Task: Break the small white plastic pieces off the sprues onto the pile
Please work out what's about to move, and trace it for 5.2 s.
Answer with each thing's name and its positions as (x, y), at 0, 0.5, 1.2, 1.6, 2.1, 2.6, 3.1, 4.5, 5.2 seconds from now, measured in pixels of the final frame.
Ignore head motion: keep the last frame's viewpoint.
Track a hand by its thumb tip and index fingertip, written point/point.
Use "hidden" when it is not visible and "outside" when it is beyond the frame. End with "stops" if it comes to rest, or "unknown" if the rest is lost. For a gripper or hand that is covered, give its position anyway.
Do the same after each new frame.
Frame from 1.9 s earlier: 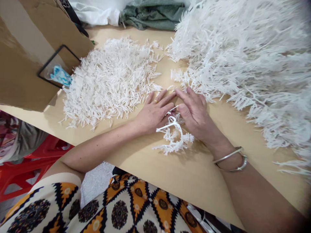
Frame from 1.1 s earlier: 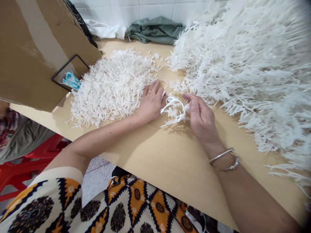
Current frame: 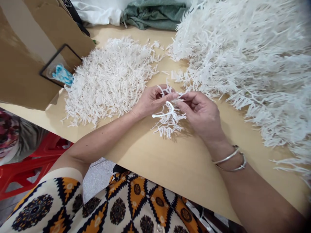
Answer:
white branched plastic sprue: (169, 114) (170, 112) (171, 111) (171, 110) (173, 113) (173, 118) (172, 120) (175, 121) (175, 122)
left hand: (183, 96)/(173, 99) (182, 91)/(175, 97) (181, 91)/(175, 96) (177, 88)/(174, 92) (181, 92)/(177, 95) (184, 109)/(183, 91) (184, 104)/(176, 103) (187, 104)/(179, 102) (188, 106)/(179, 107)
right hand: (176, 104)/(180, 98) (185, 98)/(184, 95) (183, 101)/(179, 101) (180, 101)/(183, 102) (184, 100)/(189, 100) (185, 98)/(188, 93) (189, 99)/(187, 96) (190, 97)/(189, 96) (207, 92)/(206, 92)

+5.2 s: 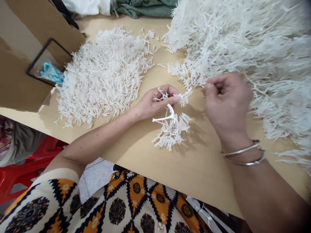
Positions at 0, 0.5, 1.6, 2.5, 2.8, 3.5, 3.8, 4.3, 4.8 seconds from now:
white branched plastic sprue: (172, 118) (175, 114) (177, 111) (174, 115) (174, 114) (174, 106) (174, 110) (183, 141) (176, 130)
left hand: (184, 101)/(175, 102) (180, 92)/(173, 94) (175, 89)/(171, 92) (184, 94)/(173, 98) (184, 93)/(173, 97) (170, 82)/(164, 90) (174, 87)/(167, 92) (193, 126)/(186, 125) (178, 107)/(174, 107)
right hand: (204, 85)/(203, 85) (181, 95)/(182, 96) (192, 85)/(184, 80) (183, 98)/(185, 99) (184, 96)/(186, 97) (190, 85)/(183, 82) (175, 97)/(179, 93) (201, 88)/(200, 85) (200, 84)/(192, 79)

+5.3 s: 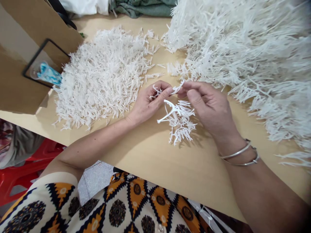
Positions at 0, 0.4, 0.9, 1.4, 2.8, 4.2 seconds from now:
white branched plastic sprue: (178, 113) (177, 112) (179, 110) (182, 108) (182, 111) (186, 110)
left hand: (176, 88)/(171, 95) (174, 85)/(170, 94) (156, 80)/(162, 69) (186, 109)/(182, 94) (190, 109)/(182, 101) (174, 86)/(175, 102)
right hand: (185, 92)/(182, 86) (185, 92)/(182, 84) (184, 96)/(189, 87) (183, 97)/(192, 91) (198, 88)/(190, 84) (197, 85)/(206, 84)

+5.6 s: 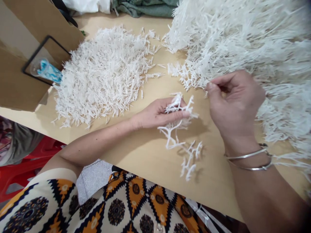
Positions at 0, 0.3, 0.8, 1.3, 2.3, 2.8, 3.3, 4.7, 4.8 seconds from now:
white branched plastic sprue: (180, 129) (181, 120) (179, 121) (180, 121) (176, 121) (179, 126) stops
left hand: (193, 118)/(182, 116) (186, 105)/(175, 104) (186, 108)/(180, 106) (190, 104)/(178, 111) (183, 98)/(171, 102) (192, 112)/(179, 102) (190, 111)/(180, 106) (194, 113)/(176, 111) (194, 111)/(176, 110)
right hand: (204, 87)/(202, 87) (189, 92)/(182, 85) (183, 98)/(184, 97) (203, 85)/(202, 80) (177, 99)/(181, 105) (191, 94)/(187, 80) (185, 99)/(188, 97) (187, 96)/(197, 93) (187, 96)/(198, 93)

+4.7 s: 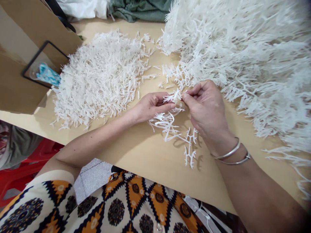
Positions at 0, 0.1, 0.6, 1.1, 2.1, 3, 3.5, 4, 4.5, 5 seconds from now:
white branched plastic sprue: (174, 125) (174, 124) (173, 123) (169, 119) (173, 126) stops
left hand: (188, 111)/(172, 110) (188, 109)/(172, 109) (187, 106)/(171, 110) (178, 96)/(167, 102) (188, 106)/(168, 114) (187, 104)/(166, 111) (186, 104)/(167, 112) (187, 104)/(166, 110) (189, 106)/(164, 111) (184, 108)/(171, 113)
right hand: (182, 96)/(192, 93) (182, 95)/(192, 92) (183, 92)/(195, 91) (183, 97)/(184, 76) (201, 86)/(200, 86) (184, 96)/(184, 96) (182, 94)/(178, 92) (178, 99)/(181, 98) (190, 90)/(188, 87) (174, 100)/(176, 101)

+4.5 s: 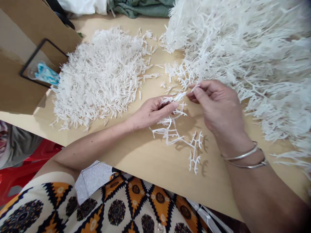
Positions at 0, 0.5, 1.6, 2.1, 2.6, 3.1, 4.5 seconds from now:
white branched plastic sprue: (176, 129) (175, 129) (176, 131) (178, 131) (177, 131) (178, 131) (180, 122)
left hand: (193, 108)/(167, 113) (188, 111)/(174, 115) (188, 112)/(167, 118) (188, 108)/(177, 112) (191, 112)/(176, 115) (191, 110)/(180, 116) (177, 93)/(179, 94)
right hand: (193, 90)/(192, 87) (177, 101)/(179, 102) (192, 90)/(188, 82) (181, 100)/(183, 99) (180, 101)/(193, 96) (191, 90)/(190, 82) (199, 86)/(198, 80)

